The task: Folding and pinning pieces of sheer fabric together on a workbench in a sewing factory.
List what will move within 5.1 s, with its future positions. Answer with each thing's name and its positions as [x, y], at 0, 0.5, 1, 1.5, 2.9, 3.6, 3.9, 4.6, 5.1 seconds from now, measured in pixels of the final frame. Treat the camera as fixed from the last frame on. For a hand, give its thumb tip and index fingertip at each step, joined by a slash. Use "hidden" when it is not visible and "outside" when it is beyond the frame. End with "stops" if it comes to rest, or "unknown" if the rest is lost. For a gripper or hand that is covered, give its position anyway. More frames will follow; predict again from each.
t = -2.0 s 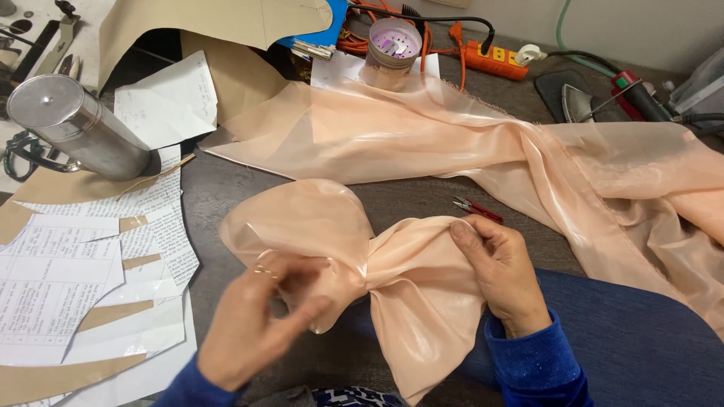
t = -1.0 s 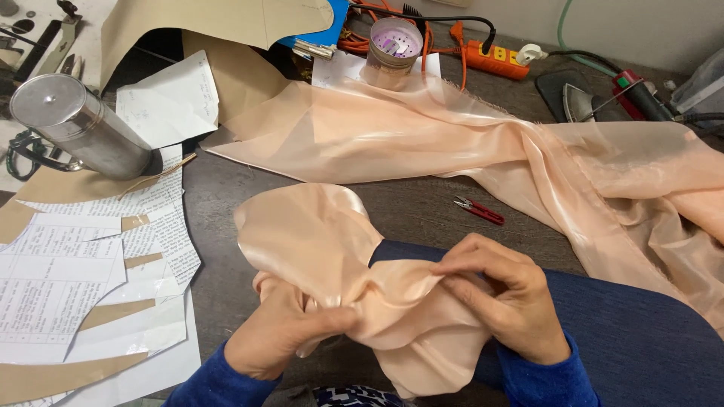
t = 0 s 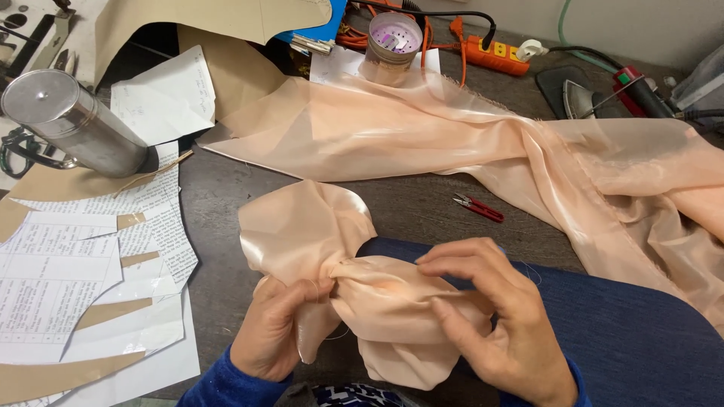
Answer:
small sewn peach sheer fabric piece: [351, 283] [349, 284] [344, 285] [342, 285] [331, 269] [325, 255] [266, 254] [283, 250] [278, 247]
left hand: [328, 281]/[336, 264] [353, 282]/[350, 272] [317, 254]/[331, 236] [302, 249]/[320, 304] [305, 273]/[300, 242] [339, 266]/[313, 219] [313, 308]/[294, 279] [275, 292]/[262, 270] [379, 307]/[385, 278]
right hand: [437, 298]/[421, 274] [419, 292]/[418, 280] [416, 288]/[409, 286] [404, 288]/[393, 298] [390, 360]/[379, 348] [412, 323]/[409, 312] [402, 291]/[397, 285] [375, 294]/[392, 244] [380, 298]/[390, 238]

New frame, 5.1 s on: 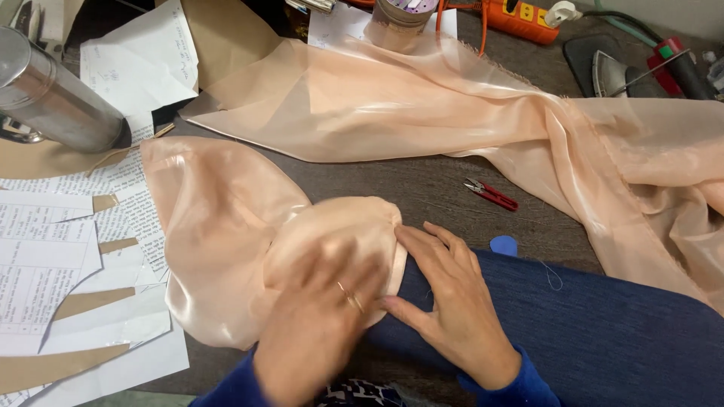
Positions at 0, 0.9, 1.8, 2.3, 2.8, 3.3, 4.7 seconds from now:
small sewn peach sheer fabric piece: [266, 243] [265, 241] [262, 239] [262, 251] [244, 245] [252, 274] [322, 363]
left hand: [381, 315]/[389, 282] [348, 317]/[304, 256] [349, 339]/[352, 320] [333, 341]/[330, 327] [302, 288]/[308, 288] [292, 304]/[339, 275] [334, 316]/[336, 297]
right hand: [382, 301]/[395, 234] [372, 304]/[388, 241] [379, 297]/[377, 270] [388, 295]/[373, 268] [374, 292]/[372, 284] [328, 339]/[321, 328] [389, 297]/[395, 309]

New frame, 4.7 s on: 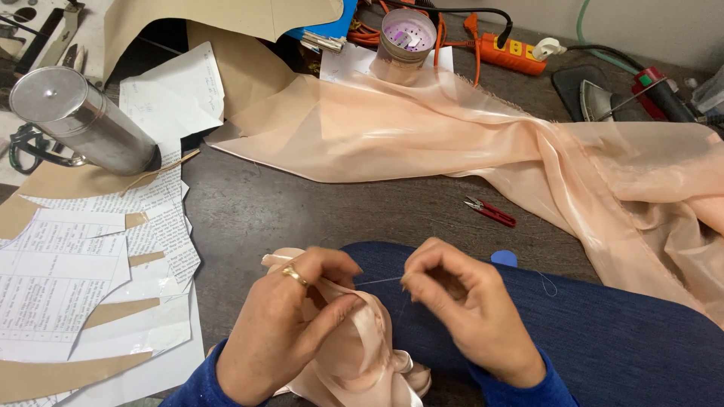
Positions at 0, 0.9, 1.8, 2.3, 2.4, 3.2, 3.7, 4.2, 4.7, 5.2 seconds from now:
small sewn peach sheer fabric piece: [345, 339] [350, 344] [368, 340] [375, 341] [392, 349] [406, 337] [406, 337] [403, 333] [397, 334] [389, 333]
left hand: [355, 299]/[356, 283] [345, 296]/[350, 252] [355, 292]/[363, 290] [376, 304]/[376, 310] [396, 316]/[398, 325] [439, 295]/[432, 311] [443, 290]/[445, 297] [447, 298]/[439, 312] [444, 308]/[437, 325] [413, 290]/[409, 311]
right hand: [403, 282]/[407, 292] [596, 211]/[597, 217] [449, 295]/[450, 300] [415, 325]/[409, 332] [445, 314]/[439, 330] [466, 306]/[470, 311] [466, 308]/[465, 309] [463, 303]/[460, 317] [455, 303]/[457, 317] [501, 221]/[499, 207]

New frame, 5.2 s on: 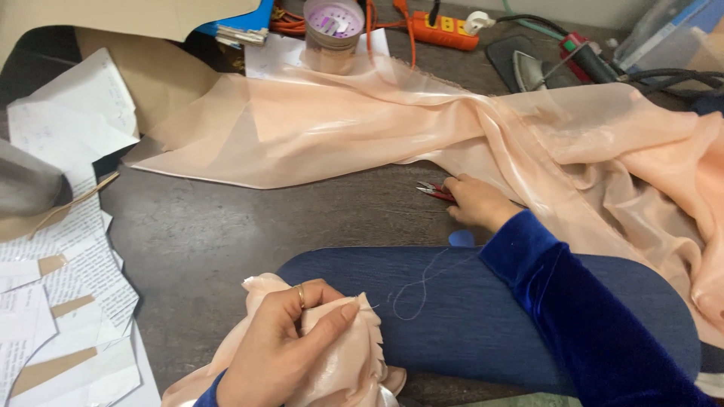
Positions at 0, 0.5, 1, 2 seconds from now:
small sewn peach sheer fabric piece: [334, 356] [319, 356] [309, 358] [297, 368]
red thread snips: [441, 192] [433, 194] [414, 241] [379, 328]
right hand: [449, 205]/[446, 191] [445, 205]/[440, 186] [415, 230]/[401, 246] [384, 327]/[375, 350]

